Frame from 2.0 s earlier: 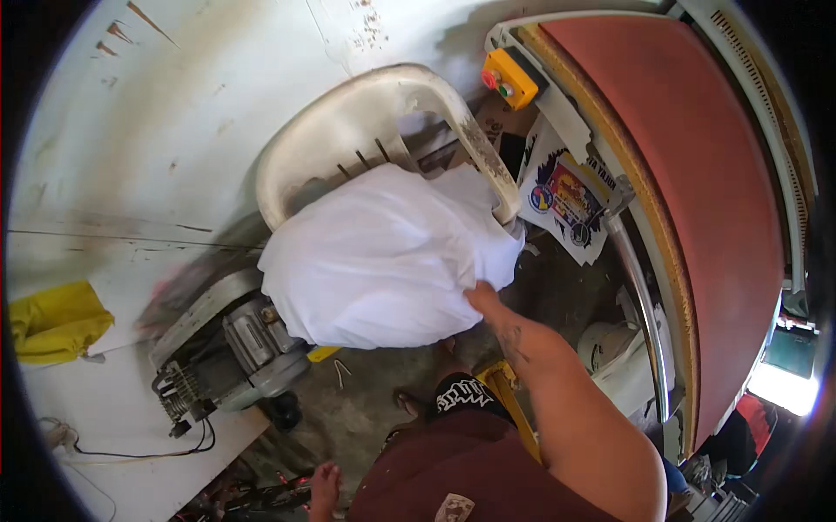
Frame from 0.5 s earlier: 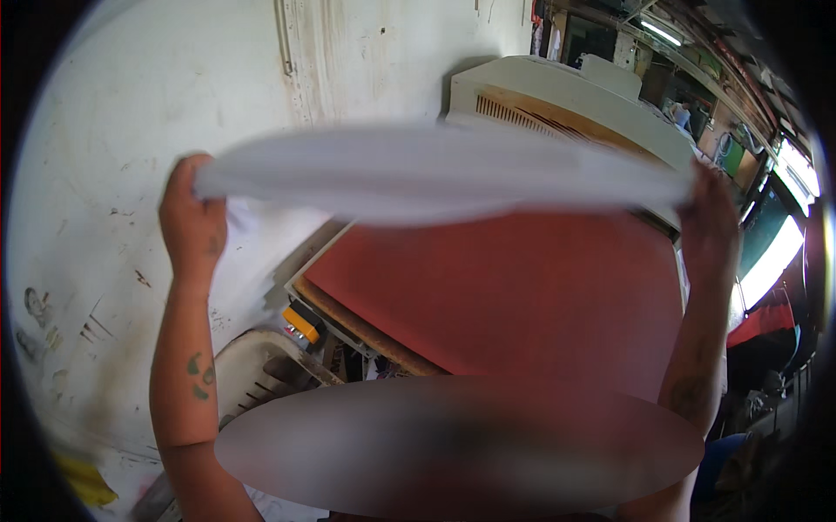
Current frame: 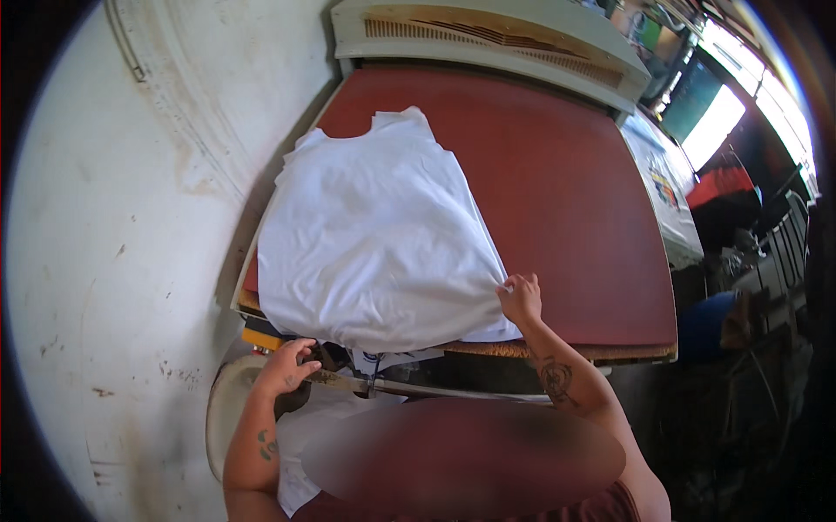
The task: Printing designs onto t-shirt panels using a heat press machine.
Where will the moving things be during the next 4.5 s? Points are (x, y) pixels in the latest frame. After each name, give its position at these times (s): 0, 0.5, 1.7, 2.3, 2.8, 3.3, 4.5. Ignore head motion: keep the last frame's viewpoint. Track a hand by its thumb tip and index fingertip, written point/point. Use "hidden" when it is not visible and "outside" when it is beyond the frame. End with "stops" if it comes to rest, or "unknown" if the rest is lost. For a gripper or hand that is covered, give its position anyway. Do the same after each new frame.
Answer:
white t-shirt panel: (379, 238) (381, 240) (753, 249) (619, 224) (671, 202) (685, 272) (598, 206)
left hand: (317, 366)/(311, 342) (408, 370)/(408, 351) (568, 9)/outside (550, 67)/(520, 48) (553, 169)/(534, 135) (557, 239)/(555, 228) (501, 245)/(496, 225)

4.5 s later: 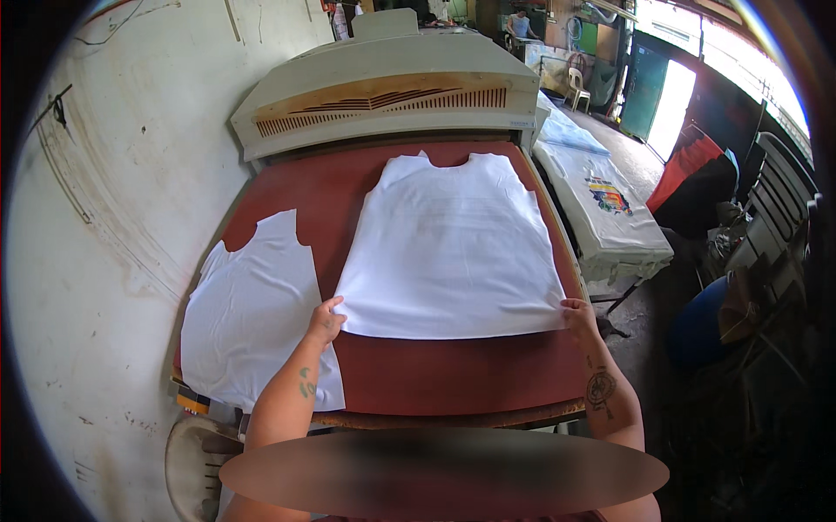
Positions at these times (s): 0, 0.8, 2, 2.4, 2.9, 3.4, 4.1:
white t-shirt panel: (451, 251) (437, 278) stops
white t-shirt panel: (255, 313) (255, 313) (244, 324) (156, 352) (244, 188) (282, 232) (298, 286)
left hand: (342, 317)/(340, 298) (337, 383)/(330, 359) (205, 409)/(209, 403) (82, 317)/(85, 308) (121, 185)/(126, 173) (178, 271)/(180, 258) (196, 347)/(199, 333)
right hand: (562, 313)/(561, 300) (596, 358)/(601, 345) (353, 354)/(360, 352) (242, 331)/(270, 320) (300, 79)/(315, 68) (340, 273)/(351, 246) (358, 364)/(368, 351)

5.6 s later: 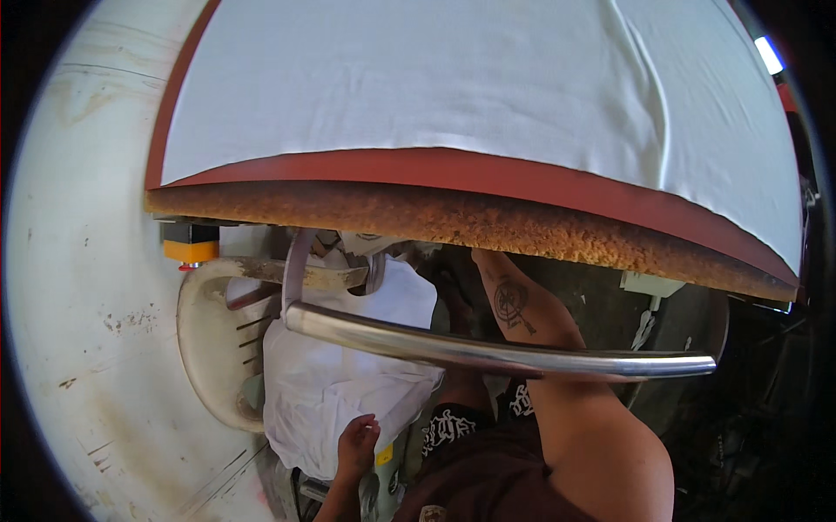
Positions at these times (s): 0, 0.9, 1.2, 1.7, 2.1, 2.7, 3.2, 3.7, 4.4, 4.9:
printed transfer sheet: hidden (408, 235) (519, 384) outside (400, 44) (608, 20) (728, 55) (716, 28) (707, 16) (707, 16)
printed transfer sheet: hidden (408, 234) (517, 338) outside (374, 62) (343, 79) (343, 79) (343, 79) (378, 46) outside
left hand: (379, 427)/(375, 417) (418, 399)/(411, 383) (425, 411)/(445, 391) (74, 171)/(106, 109) (264, 202)/(264, 190) (533, 203)/(514, 135) (717, 152)/(692, 102) unknown
right hand: (464, 241)/(469, 238) (470, 243)/(471, 241) (454, 428)/(449, 413) (546, 400)/(515, 332) (582, 143)/(587, 138) (735, 135)/(731, 140) (778, 154)/(780, 151) (753, 133)/(757, 120) (635, 325)/(639, 310) (606, 322)/(620, 326)

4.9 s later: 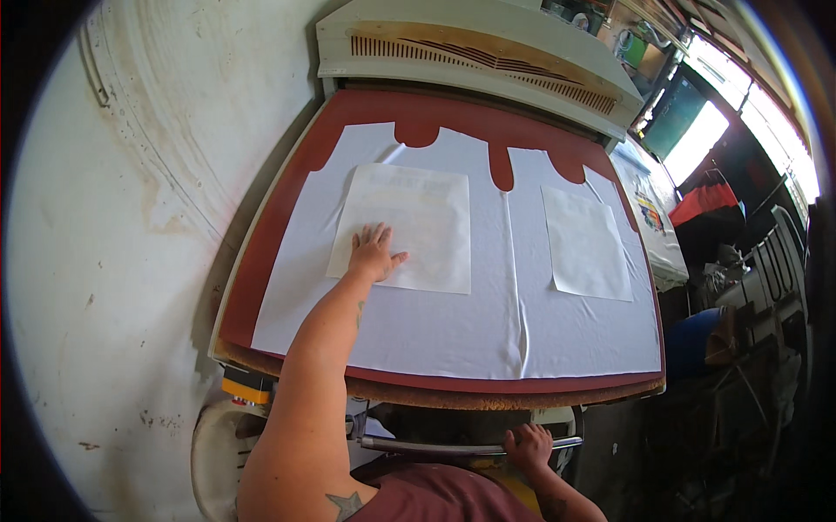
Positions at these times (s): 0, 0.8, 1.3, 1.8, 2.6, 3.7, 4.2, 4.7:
printed transfer sheet: (399, 269) (403, 219) stops
right hand: (510, 434)/(519, 435) (511, 435)/(517, 435) (596, 380)/(590, 381) (602, 374)/(596, 375) (596, 386)/(594, 389) (526, 431)/(527, 427) (468, 451)/(486, 438) (467, 440)/(484, 430)

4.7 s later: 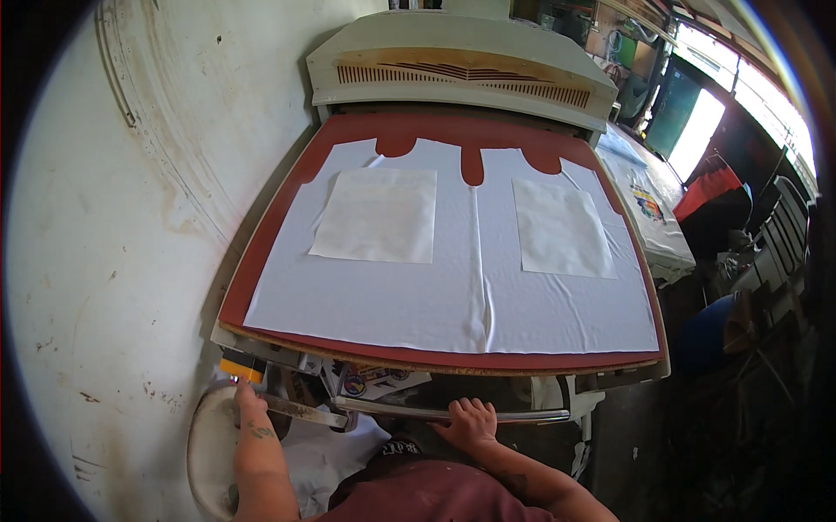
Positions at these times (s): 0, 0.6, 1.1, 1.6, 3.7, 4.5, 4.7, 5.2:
white t-shirt panel: (562, 257) (550, 206) (540, 167) (525, 141) hidden hidden hidden hidden
white t-shirt panel: (370, 248) (375, 201) (391, 158) (397, 134) hidden hidden hidden hidden
printed transfer sheet: (562, 228) (546, 185) (535, 144) (521, 123) hidden hidden hidden hidden
printed transfer sheet: (378, 215) (383, 174) (396, 135) (403, 113) hidden hidden hidden hidden
red padded heat press tray: (451, 235) (451, 201) (459, 174) (455, 151) hidden hidden hidden hidden
white t-shirt panel: hidden hidden hidden hidden hidden (301, 520) (296, 518) outside
left hand: (238, 374)/(245, 383) (235, 381)/(241, 387) (236, 387)/(242, 391) (233, 395)/(238, 393) (325, 456)/(324, 453) outside outside outside
right hand: (438, 425)/(455, 414) (440, 346)/(460, 337) (448, 260)/(464, 250) (448, 185)/(462, 179) (399, 350)/(393, 347) (353, 464)/(352, 458) (320, 517)/(319, 510) outside

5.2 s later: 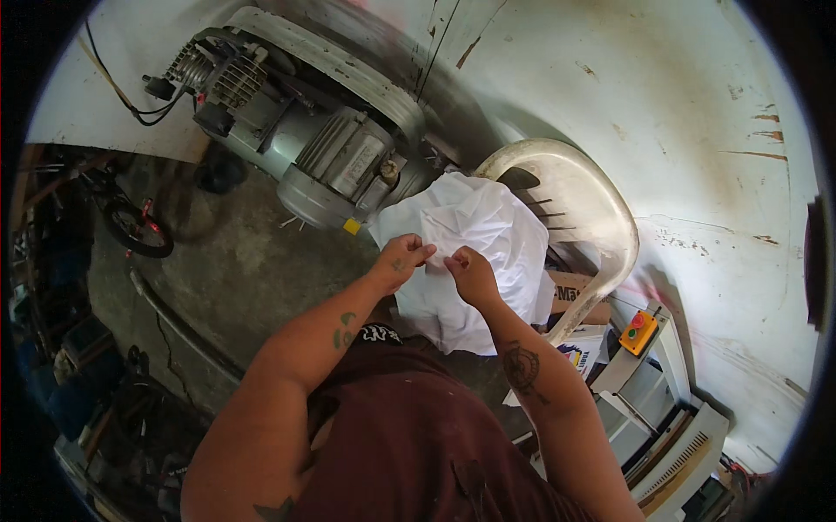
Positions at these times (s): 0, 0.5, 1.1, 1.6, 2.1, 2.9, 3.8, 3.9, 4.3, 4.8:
white t-shirt panel: (451, 254) (454, 245) (460, 256) (491, 264) (492, 276) (516, 309) (523, 370) (523, 356) (593, 278) (276, 275)
white t-shirt panel: hidden hidden hidden hidden hidden (521, 325) (527, 379) (529, 368) (607, 360) (575, 395)
left hand: (433, 245)/(425, 253) (407, 238)/(404, 245) (430, 249)/(428, 255) unknown
right hand: (451, 262)/(456, 261) (470, 275)/(472, 270) (460, 266)/(459, 273) (457, 300)/(454, 300) (461, 307)/(460, 305) (555, 388)/(552, 388) (556, 367)/(547, 359) (586, 360)/(578, 349) (651, 411)/(656, 395) (647, 470)/(652, 458)

